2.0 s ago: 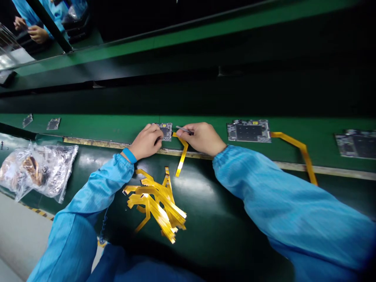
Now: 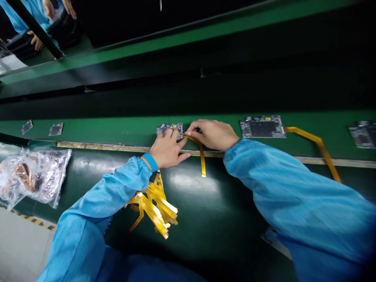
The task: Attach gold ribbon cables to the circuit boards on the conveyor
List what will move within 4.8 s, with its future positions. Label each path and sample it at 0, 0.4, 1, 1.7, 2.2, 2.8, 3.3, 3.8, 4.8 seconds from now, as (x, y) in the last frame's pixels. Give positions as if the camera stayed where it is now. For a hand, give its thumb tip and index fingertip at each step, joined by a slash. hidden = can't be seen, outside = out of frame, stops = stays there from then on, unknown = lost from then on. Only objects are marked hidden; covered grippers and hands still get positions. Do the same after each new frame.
dark circuit board: (170, 132) (170, 137) (143, 152) stops
gold ribbon cable: (201, 149) (205, 149) (185, 159) stops
gold ribbon cable: hidden hidden (143, 176) (143, 164) (144, 162) (144, 161) (146, 160) (159, 148) (150, 170)
small gray pry tool: (193, 130) (199, 129) (144, 165) (145, 151) (146, 148) (148, 146) (150, 147) (171, 131) (145, 153)
left hand: (189, 154)/(184, 138) (165, 143)/(167, 138) (139, 139)/(140, 142) (139, 146)/(139, 150) (140, 153)/(137, 153) (141, 152)/(139, 152) (145, 150)/(139, 151) (140, 139)/(138, 149) (141, 144)/(137, 149)
right hand: (186, 132)/(187, 134) (192, 131)/(193, 133) (140, 169)/(139, 167) (135, 154)/(141, 154) (137, 151)/(142, 152) (139, 150)/(145, 151) (140, 152)/(147, 152) (155, 134)/(168, 137) (136, 160)/(146, 161)

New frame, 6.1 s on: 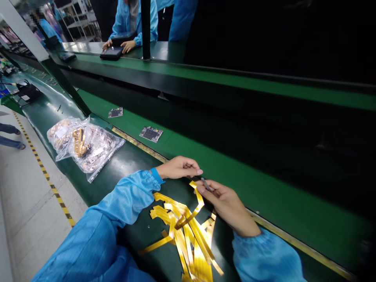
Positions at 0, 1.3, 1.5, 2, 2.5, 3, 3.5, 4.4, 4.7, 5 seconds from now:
dark circuit board: (151, 134) (151, 134) (151, 134) (177, 137) (183, 139) (188, 142) (193, 144) (212, 151) (217, 153) (228, 156)
gold ribbon cable: (200, 204) (204, 208) (242, 220) hidden (303, 207) (220, 170) (225, 175) (243, 184) (257, 194) (262, 199)
small gray pry tool: (206, 186) (203, 187) (205, 185) (206, 182) (208, 156) (195, 148) (197, 149) (208, 152) (211, 154) (212, 155)
left hand: (216, 178)/(197, 175) (212, 176)/(196, 174) (198, 165)/(188, 165) (168, 140)/(167, 142) (173, 143)/(172, 143) (172, 150)/(177, 146) (175, 158)/(181, 149) (191, 170)/(197, 155) (197, 174)/(199, 157) (203, 178)/(204, 158)
right hand: (195, 186)/(193, 188) (193, 188)/(188, 189) (195, 184)/(192, 191) (194, 181)/(186, 177) (195, 153)/(195, 162) (189, 147)/(187, 149) (193, 151)/(189, 150) (202, 152)/(197, 154) (205, 152)/(201, 154) (206, 154)/(203, 156)

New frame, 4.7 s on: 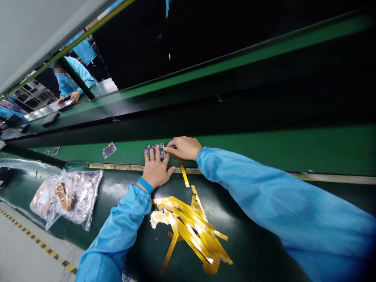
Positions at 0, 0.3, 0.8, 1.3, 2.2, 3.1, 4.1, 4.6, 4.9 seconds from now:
dark circuit board: (154, 151) (158, 151) (163, 151) (160, 145) stops
gold ribbon cable: (182, 167) (187, 168) (193, 170) (245, 147) stops
dark circuit board: (109, 150) (109, 150) (109, 150) (109, 150) (123, 156) (129, 154) (133, 155) (138, 155) (140, 155)
gold ribbon cable: hidden hidden hidden hidden hidden (143, 168) (154, 167) (160, 167) (164, 166)
small gray pry tool: (171, 146) (173, 147) (178, 149) (173, 158) (153, 202) (159, 151) (160, 150) (162, 150) (164, 149)
left hand: (172, 167)/(167, 153) (178, 168)/(170, 152) (171, 166)/(169, 155) (135, 159)/(135, 155) (129, 157)/(134, 148) (145, 154)/(142, 155) (146, 164)/(149, 159) (150, 165)/(153, 159) (153, 166)/(156, 160)
right hand: (165, 148)/(166, 150) (168, 149)/(168, 151) (173, 151)/(173, 151) (170, 158)/(170, 158) (151, 205)/(154, 207) (149, 154)/(154, 157) (157, 154)/(157, 155) (161, 153)/(162, 156) (162, 153)/(163, 155)

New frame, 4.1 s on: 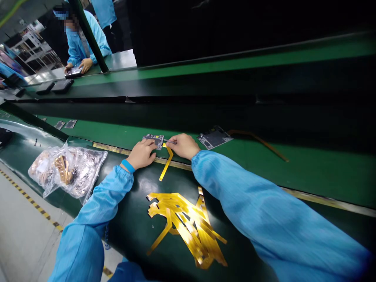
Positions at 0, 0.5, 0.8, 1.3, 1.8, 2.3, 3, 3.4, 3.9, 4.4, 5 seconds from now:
dark circuit board: (154, 141) (159, 142) (162, 142) (167, 142) (173, 144) (179, 145) (184, 142) (200, 148) stops
gold ribbon cable: (169, 158) (177, 160) (181, 160) (186, 161) (196, 162) (205, 165) (222, 160) (237, 156) stops
pile of gold ribbon cables: (187, 224) (187, 224) (187, 224) (187, 224) (187, 224) (187, 224) (187, 224) (187, 224) (199, 228) (209, 234) (207, 230)
small gray pry tool: (171, 142) (174, 141) (176, 141) (182, 142) (190, 143) (193, 146) (188, 144) (208, 169) (213, 200) (202, 193) (193, 200)
left hand: (153, 153)/(157, 149) (157, 155)/(161, 149) (161, 156)/(164, 150) (172, 160)/(173, 150) (185, 164)/(181, 150) (190, 167)/(186, 150) (163, 183)/(164, 172) (157, 202)/(163, 184) (171, 203)/(177, 196) (185, 181)/(191, 181) (189, 181)/(187, 183)
right hand: (167, 144)/(166, 146) (171, 145)/(171, 148) (173, 145)/(173, 147) (178, 146)/(178, 149) (183, 143)/(184, 146) (187, 147)/(187, 149) (187, 149)/(183, 144) (199, 170)/(200, 173) (207, 200)/(204, 199) (195, 198)/(194, 192) (185, 198)/(190, 200)

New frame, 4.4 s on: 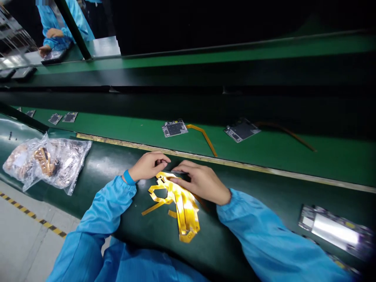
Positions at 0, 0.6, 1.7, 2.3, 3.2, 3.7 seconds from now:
small gray pry tool: (178, 173) (171, 180) (165, 176) (164, 175) (166, 176) (168, 177)
left hand: (165, 164)/(170, 164) (167, 164)/(166, 166) (164, 160)/(161, 163) (163, 160)/(160, 162) (163, 160)/(162, 164) (163, 160)/(162, 165)
right hand: (172, 178)/(172, 173) (164, 179)/(168, 181) (157, 176)/(163, 174) (157, 176)/(163, 174) (159, 177)/(164, 176) (162, 177)/(167, 178)

